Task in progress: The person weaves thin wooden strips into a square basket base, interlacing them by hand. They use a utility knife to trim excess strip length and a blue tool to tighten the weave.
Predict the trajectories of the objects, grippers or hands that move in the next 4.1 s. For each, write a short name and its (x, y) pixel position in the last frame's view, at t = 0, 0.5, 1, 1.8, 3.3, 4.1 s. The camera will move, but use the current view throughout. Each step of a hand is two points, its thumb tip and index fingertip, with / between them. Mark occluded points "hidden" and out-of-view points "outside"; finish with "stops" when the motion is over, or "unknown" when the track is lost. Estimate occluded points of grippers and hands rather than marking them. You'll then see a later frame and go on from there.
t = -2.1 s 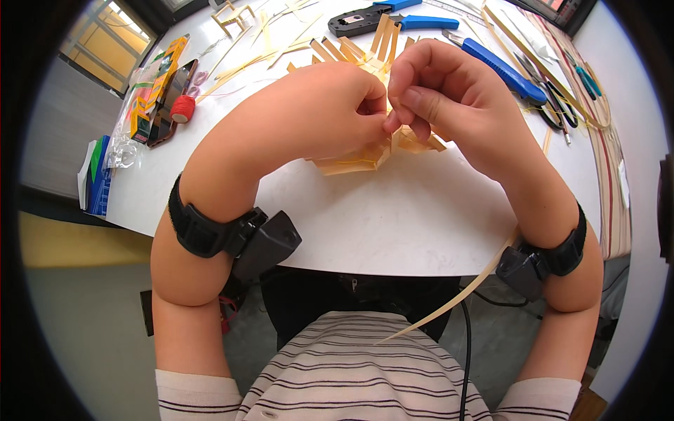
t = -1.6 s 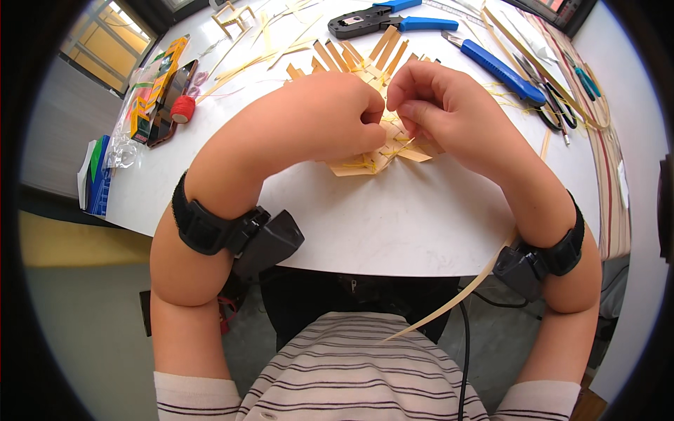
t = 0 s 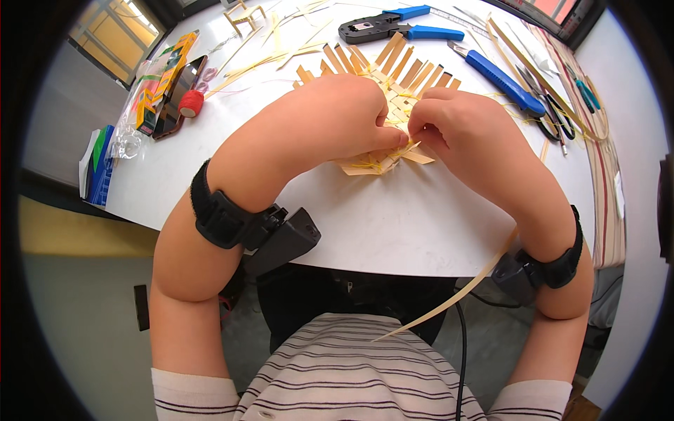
thin yellow binding strand: (412, 141) (409, 135) (406, 132) (396, 126) (400, 122) (402, 126)
left hand: (394, 138)/(354, 142) (394, 137)/(353, 143) (392, 139)/(358, 141) (383, 136)/(364, 128) (386, 131)/(378, 123) (387, 131)/(380, 127)
right hand: (426, 136)/(425, 131) (417, 123)/(410, 114) (412, 124)/(402, 119) (410, 129)/(403, 129) (408, 122)/(404, 128) (421, 123)/(419, 120)

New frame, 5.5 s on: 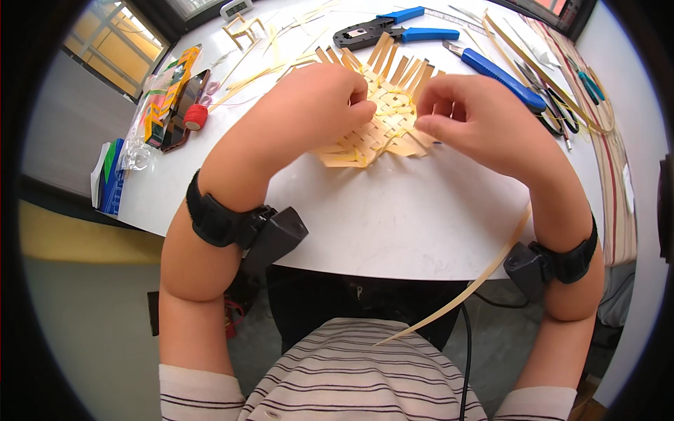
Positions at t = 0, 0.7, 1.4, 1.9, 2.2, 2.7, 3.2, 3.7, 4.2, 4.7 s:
woven wooden strip basket base: (381, 112) (378, 97) (392, 104) (397, 119) (405, 120) (404, 121) (404, 122) (396, 128) stops
blue utility knife: (499, 77) (499, 77) (499, 77) (499, 77) (499, 77) (489, 65) (542, 67) (498, 116) (495, 141) (491, 144)
thin yellow binding strand: (394, 118) hidden hidden hidden (410, 133) (411, 132) (422, 127) (415, 122) (413, 131) (417, 130)
left hand: (366, 110)/(341, 112) (416, 92)/(396, 89) (402, 116)/(393, 112) (399, 148)/(398, 137) (398, 132)/(394, 125) (399, 124)/(392, 122) (405, 125)/(401, 123) (399, 121)/(393, 120) stops
right hand: (430, 121)/(437, 120) (402, 112)/(402, 97) (410, 106)/(409, 101) (398, 126)/(397, 121) (488, 37)/(490, 27) (491, 72)/(490, 49) (551, 104)/(529, 49) (517, 148)/(487, 101) (517, 165)/(478, 121) (514, 161)/(477, 126)

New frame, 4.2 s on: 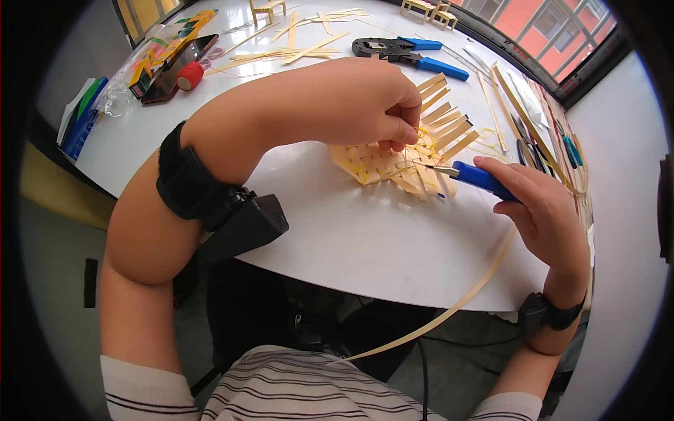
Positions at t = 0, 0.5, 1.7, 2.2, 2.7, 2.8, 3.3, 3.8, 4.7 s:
blue utility knife: (484, 180) (479, 182) (478, 175) (475, 176) (515, 143) (539, 125) (498, 139) (512, 152) (512, 152)
thin yellow binding strand: (413, 152) (417, 152) (418, 160) (422, 160) (421, 143) (420, 138) (450, 85) (488, 47) (513, 155)
left hand: (402, 136)/(393, 137) (401, 136)/(396, 135) (405, 142)/(400, 136) (405, 143)/(398, 138) (406, 137)/(395, 136) (410, 133)/(394, 130) (443, 96)/(432, 90) (472, 62)/(467, 51) (428, 114)/(408, 89)
right hand: (500, 206)/(478, 157) (497, 202)/(475, 162) (506, 191)/(479, 158) (509, 189)/(481, 160) (534, 167)/(522, 127) (541, 150)/(542, 106) (508, 158)/(506, 123) (492, 77)/(444, 46) (515, 117)/(511, 106)

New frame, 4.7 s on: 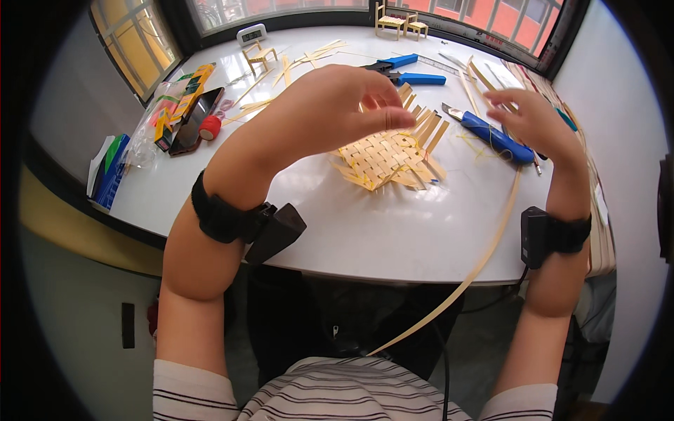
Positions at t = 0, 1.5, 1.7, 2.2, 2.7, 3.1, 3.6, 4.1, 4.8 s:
woven wooden strip basket base: (388, 147) (393, 134) (394, 134) (396, 135) (394, 135) (393, 132) stops
left hand: (406, 126)/(389, 109) (387, 155)/(379, 152) (387, 163)/(378, 155) (391, 157)/(380, 150) (388, 155)/(375, 149) (385, 153)/(374, 148) (386, 153)/(371, 147) stops
right hand: (491, 105)/(488, 96) (415, 177)/(409, 158) (417, 179)/(413, 165) (424, 176)/(416, 165) (420, 166)/(410, 160) (411, 163)/(405, 156) (409, 154)/(405, 153) (399, 152)/(393, 146) (397, 151)/(395, 140)

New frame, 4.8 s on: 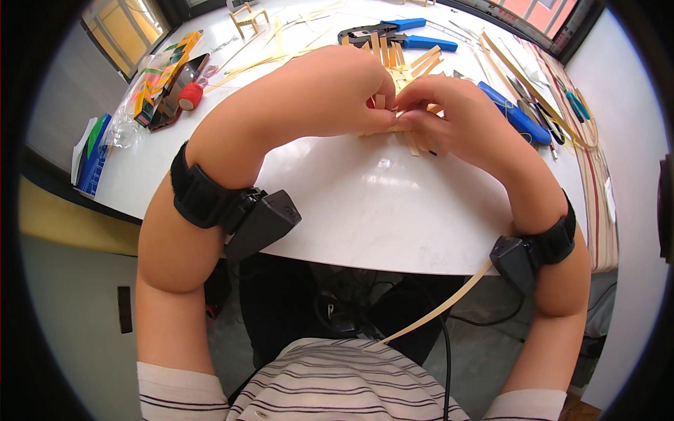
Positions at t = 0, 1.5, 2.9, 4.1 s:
woven wooden strip basket base: (396, 93) (405, 96) (406, 71) (394, 81)
left hand: (391, 123)/(366, 114) (391, 129)/(384, 118) (397, 88)/(378, 84) (399, 94)/(385, 90)
right hand: (402, 119)/(399, 106) (418, 142)/(421, 134) (470, 50)/(467, 12) (439, 100)/(452, 91)

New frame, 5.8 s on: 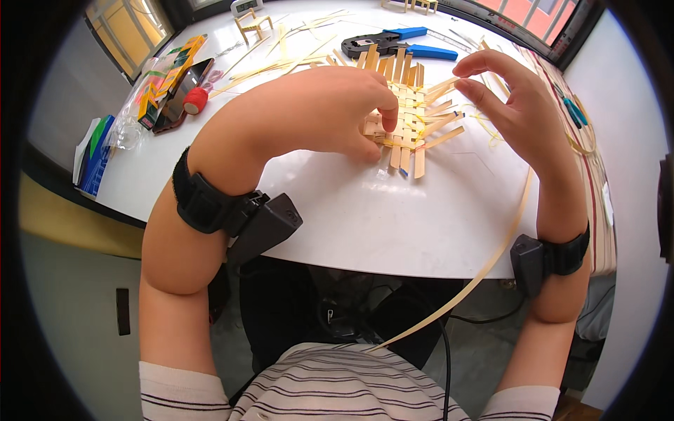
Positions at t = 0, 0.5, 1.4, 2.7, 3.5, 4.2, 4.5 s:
woven wooden strip basket base: (400, 112) (400, 111) (400, 112) (398, 66) (419, 88) (431, 44) (427, 47)
left hand: (371, 150)/(374, 130) (370, 148)/(372, 131) (371, 146)/(371, 130) (373, 8)/(380, 20) outside/(387, 2) outside outside
right hand: (457, 82)/(464, 74) (455, 84)/(459, 74) (453, 91)/(455, 77) (506, 57)/(504, 51) (499, 61)/(487, 57) (502, 49)/(494, 47) (489, 53)/(481, 49)

